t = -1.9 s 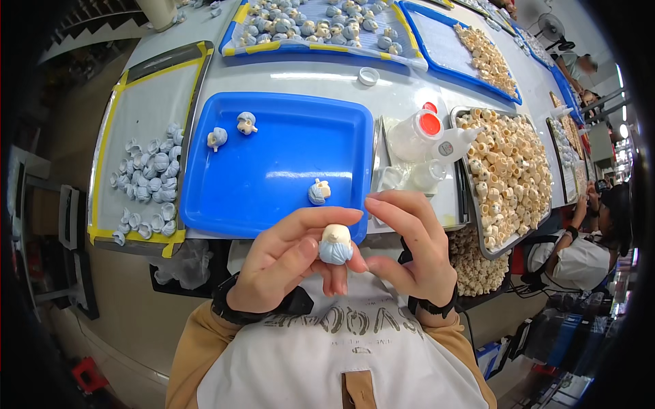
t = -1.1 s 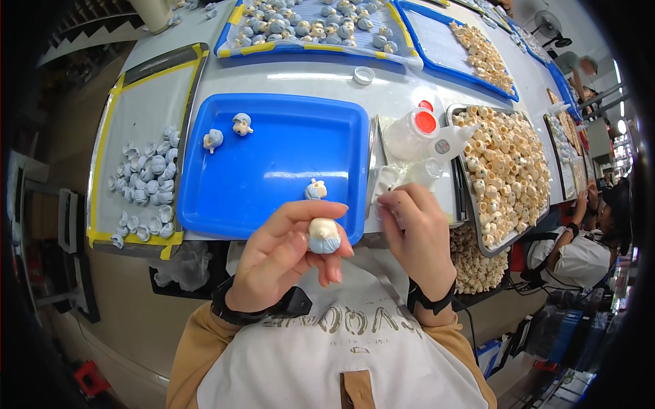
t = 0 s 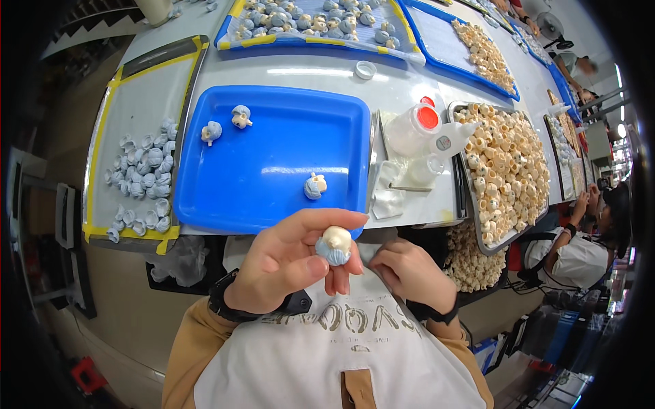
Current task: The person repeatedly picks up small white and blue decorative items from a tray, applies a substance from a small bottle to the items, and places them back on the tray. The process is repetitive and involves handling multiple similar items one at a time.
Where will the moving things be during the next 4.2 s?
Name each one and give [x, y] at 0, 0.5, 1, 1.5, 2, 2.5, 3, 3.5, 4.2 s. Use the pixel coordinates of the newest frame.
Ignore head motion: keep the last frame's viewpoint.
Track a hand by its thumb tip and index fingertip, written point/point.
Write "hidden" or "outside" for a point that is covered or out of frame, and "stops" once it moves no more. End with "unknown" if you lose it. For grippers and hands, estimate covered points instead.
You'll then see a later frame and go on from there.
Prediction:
doll head with blue hair: [334, 245] [332, 255] [247, 163] [247, 128] [337, 121] stops
white tissue: hidden [360, 238] [397, 179] [391, 188] stops
left hand: [323, 260]/[352, 212] [347, 282]/[347, 234] [226, 178]/[260, 146] [210, 181]/[217, 125] [132, 238]/[93, 201] [140, 214]/[106, 167] [119, 157]/[118, 135] [139, 181]/[137, 165] [171, 165]/[175, 136]
right hand: [382, 270]/[378, 267] [366, 270]/[362, 259] [410, 201]/[408, 183] outside outside [442, 319]/[441, 331] outside unknown

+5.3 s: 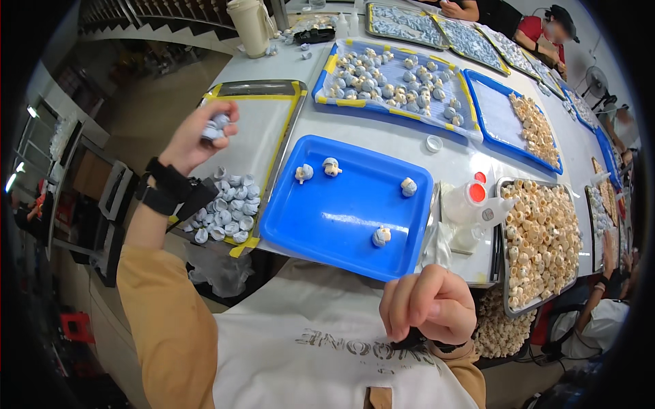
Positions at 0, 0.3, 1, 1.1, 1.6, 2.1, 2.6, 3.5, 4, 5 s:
handful of blue doll hair pieces: [215, 128] [311, 282] [365, 286] [368, 292] [352, 244] [376, 268] [383, 288] [384, 282] [380, 280] [385, 283]
cream doll head: hidden hidden hidden hidden hidden [545, 303] [455, 283] [504, 232] [483, 199] [504, 245]
left hand: [227, 106]/[233, 114] [333, 237]/[336, 261] [358, 246]/[376, 268] [361, 254]/[378, 275] [338, 212]/[376, 216] [378, 265]/[404, 260] [383, 304]/[403, 282] [389, 296]/[405, 274] [384, 295]/[401, 274] [388, 295]/[407, 276]
right hand: [426, 305]/[418, 320] [316, 328]/[311, 310] [383, 273]/[398, 260] [387, 279]/[402, 267] [556, 288]/[563, 288] [542, 306]/[557, 292] [442, 295]/[464, 271] [497, 241]/[508, 222] [477, 204]/[488, 191] [500, 253]/[509, 236]

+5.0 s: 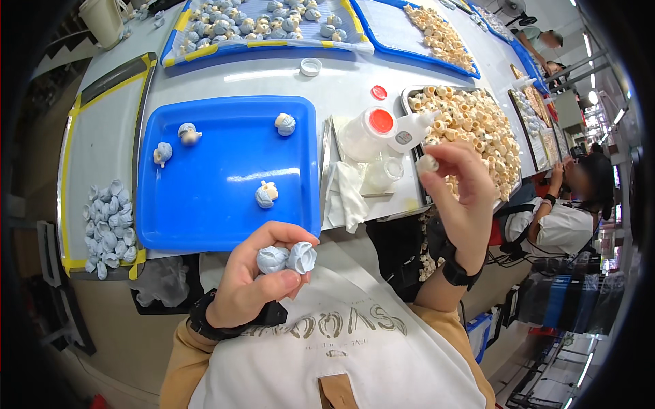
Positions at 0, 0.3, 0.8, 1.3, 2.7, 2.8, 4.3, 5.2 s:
handful of blue doll hair pieces: [286, 259] [280, 256] [283, 258] [272, 246] [272, 261] [272, 261] [295, 269] [287, 263]
cream doll head: [427, 165] [404, 169] [400, 170] [408, 168] [303, 236] [304, 237] [162, 194] [162, 194]
cream doll head: hidden hidden hidden hidden hidden hidden [360, 269] [325, 259]
left hand: [293, 275]/[311, 239] [288, 271]/[307, 236] [293, 272]/[308, 237] [271, 258]/[297, 223] [274, 233]/[301, 257] [278, 238]/[301, 255] [313, 286]/[328, 264] [322, 279]/[323, 252]
right hand: [425, 175]/[431, 152] [407, 179]/[406, 155] [404, 181]/[403, 159] [408, 181]/[419, 165] [286, 263]/[297, 212] [287, 262]/[298, 215] [356, 275]/[366, 257] [329, 278]/[325, 248]

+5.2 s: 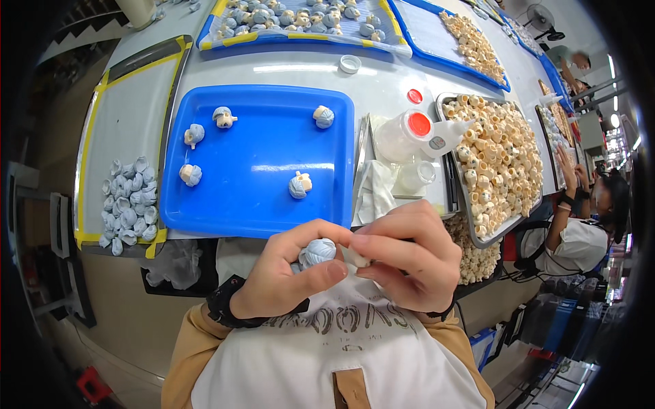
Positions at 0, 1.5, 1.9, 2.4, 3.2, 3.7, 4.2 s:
handful of blue doll hair pieces: [315, 256] [317, 259] [321, 254] [335, 260] [319, 264] [327, 270] [321, 278]
cream doll head: [356, 255] [433, 171] [435, 176] [400, 258] [359, 268] [352, 253] [350, 259]
left hand: [350, 274]/[352, 248] [320, 279]/[340, 252] [322, 274]/[347, 245] [359, 277]/[367, 248] [349, 275]/[359, 259] [334, 247]/[345, 277] [334, 258]/[367, 261]
right hand: [357, 274]/[359, 243] [430, 176]/[442, 165] [432, 185]/[447, 174] [389, 275]/[408, 237] [357, 295]/[368, 251] [342, 277]/[359, 233] [339, 287]/[355, 231]

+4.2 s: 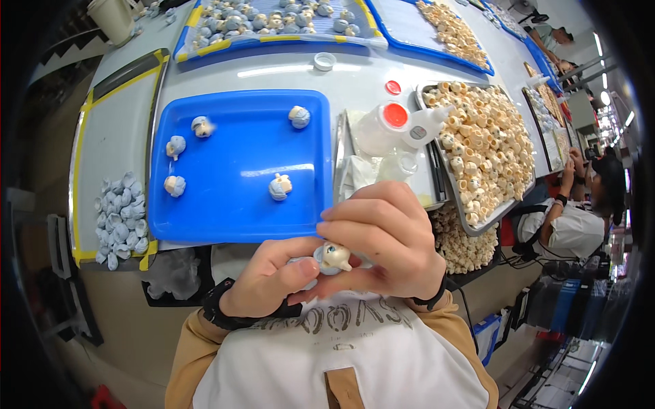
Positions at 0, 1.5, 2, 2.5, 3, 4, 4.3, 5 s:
handful of blue doll hair pieces: [305, 278] [309, 260] [309, 254] [319, 256] [317, 255] [311, 250] [304, 251] [309, 256]
cream doll head: [334, 258] [173, 192] stops
cream doll head: hidden [382, 269] [340, 249] [433, 167] [416, 162] [390, 240] [350, 253] [342, 249]
left hand: [315, 257]/[352, 258] [334, 287]/[344, 247] [324, 267]/[334, 225] [329, 273]/[349, 239] [328, 272]/[343, 237] [330, 272]/[333, 231] [329, 271]/[329, 228] [330, 254]/[329, 214]
right hand: [324, 286]/[333, 230] [363, 300]/[375, 255] [340, 264]/[334, 225] [432, 177]/[440, 153] [418, 170]/[424, 154] [381, 258]/[395, 218] [356, 266]/[357, 235] [330, 272]/[342, 234]

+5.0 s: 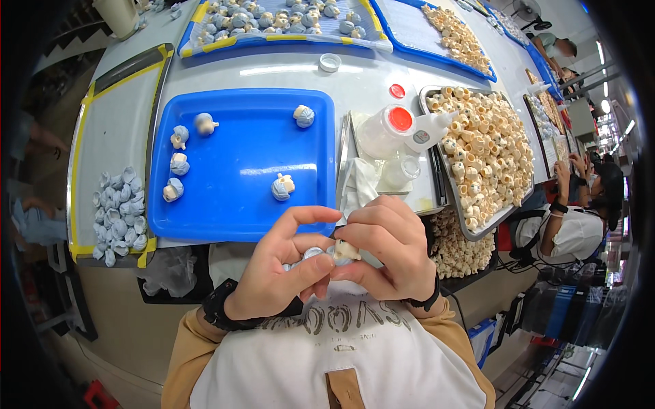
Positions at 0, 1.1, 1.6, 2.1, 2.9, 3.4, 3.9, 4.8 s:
handful of blue doll hair pieces: [310, 258] [307, 260] [315, 261] [334, 268] [301, 248] [284, 242] [308, 241] [299, 264]
cream doll head: [344, 252] [195, 165] stops
cream doll head: hidden hidden [513, 190] [496, 206] [419, 174] [412, 169] [419, 172] [344, 266]
left hand: [332, 257]/[331, 216] [310, 260]/[327, 222] [315, 267]/[346, 235] [333, 274]/[358, 256] [282, 232]/[319, 220] [253, 220]/[302, 206] [299, 247]/[314, 208] [332, 279]/[327, 249]
right hand: [331, 274]/[344, 237] [515, 187]/[523, 179] [505, 183]/[513, 181] [487, 213]/[502, 193] [420, 186]/[428, 163] [419, 176]/[424, 156] [421, 183]/[433, 167] [343, 290]/[343, 251]

